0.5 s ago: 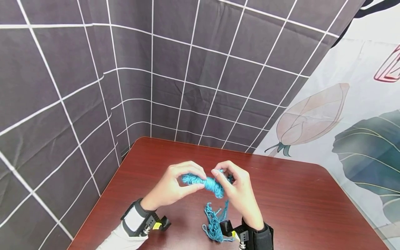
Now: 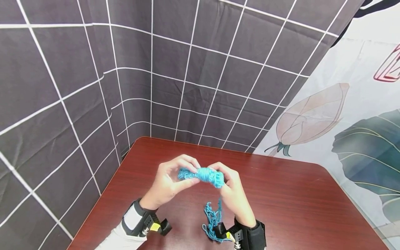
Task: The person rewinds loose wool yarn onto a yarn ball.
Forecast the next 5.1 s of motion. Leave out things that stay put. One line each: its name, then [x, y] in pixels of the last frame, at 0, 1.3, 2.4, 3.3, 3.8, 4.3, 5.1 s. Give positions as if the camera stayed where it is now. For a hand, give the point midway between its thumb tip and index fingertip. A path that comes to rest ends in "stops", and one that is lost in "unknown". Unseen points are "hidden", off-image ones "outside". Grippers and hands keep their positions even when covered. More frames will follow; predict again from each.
blue yarn ball: [203, 176] [207, 188] [198, 173] [195, 163] [194, 166] [205, 185] [192, 162]
left hand: [200, 177] [207, 191] [200, 176] [194, 167] [198, 169] [204, 187] [195, 166]

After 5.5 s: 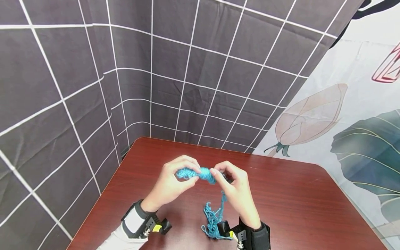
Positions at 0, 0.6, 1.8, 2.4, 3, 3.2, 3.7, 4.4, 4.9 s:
blue yarn ball: [198, 174] [199, 172] [203, 185] [193, 166] [202, 182] [197, 169] [193, 166] [202, 174] [195, 168]
left hand: [202, 177] [197, 174] [202, 186] [196, 169] [201, 183] [196, 171] [196, 168] [199, 176] [199, 171]

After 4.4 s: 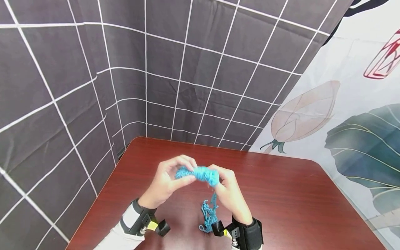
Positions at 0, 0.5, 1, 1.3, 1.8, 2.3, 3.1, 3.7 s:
blue yarn ball: [198, 174] [191, 167] [198, 177] [188, 158] [198, 181] [195, 170] [200, 185] [189, 159]
loose blue yarn: [209, 215] [208, 212] [210, 210] [210, 210] [211, 207] [210, 209] stops
left hand: [196, 176] [196, 170] [197, 178] [189, 161] [200, 183] [192, 173] [200, 186] [188, 162]

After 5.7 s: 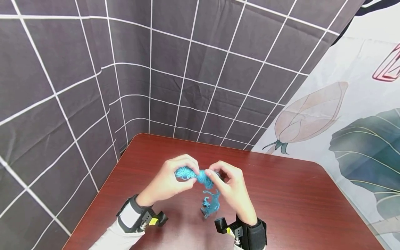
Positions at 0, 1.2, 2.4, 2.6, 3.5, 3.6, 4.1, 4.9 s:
blue yarn ball: [196, 176] [197, 176] [193, 167] [199, 183] [191, 163] [192, 165] [203, 186] [193, 168]
loose blue yarn: [211, 203] [212, 203] [210, 205] [215, 207] [213, 207] [211, 203] [213, 214] [213, 205]
left hand: [199, 178] [200, 177] [196, 171] [200, 184] [193, 164] [195, 168] [201, 186] [197, 170]

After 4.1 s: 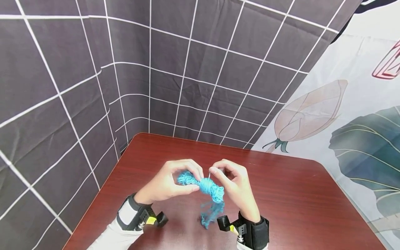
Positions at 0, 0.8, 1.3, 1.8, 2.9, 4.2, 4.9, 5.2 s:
blue yarn ball: [202, 185] [193, 167] [201, 181] [194, 162] [195, 166] [198, 171] [195, 171] [201, 186]
loose blue yarn: [213, 212] [213, 203] [217, 205] [213, 201] [219, 198] [219, 196] [221, 187] [224, 186]
left hand: [201, 184] [196, 169] [200, 180] [194, 164] [194, 167] [195, 173] [196, 173] [201, 186]
right hand: [212, 173] [205, 178] [208, 177] [206, 180] [207, 178] [207, 179] [209, 177] [211, 176]

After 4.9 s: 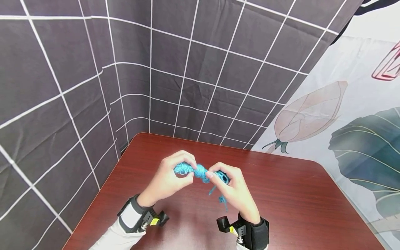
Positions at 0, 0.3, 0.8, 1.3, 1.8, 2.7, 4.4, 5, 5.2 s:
blue yarn ball: [195, 171] [202, 186] [197, 163] [193, 166] [198, 181] [196, 172] [201, 184] [195, 160] [193, 162]
left hand: [197, 173] [201, 186] [194, 167] [195, 168] [197, 181] [199, 174] [200, 183] [194, 165] [194, 164]

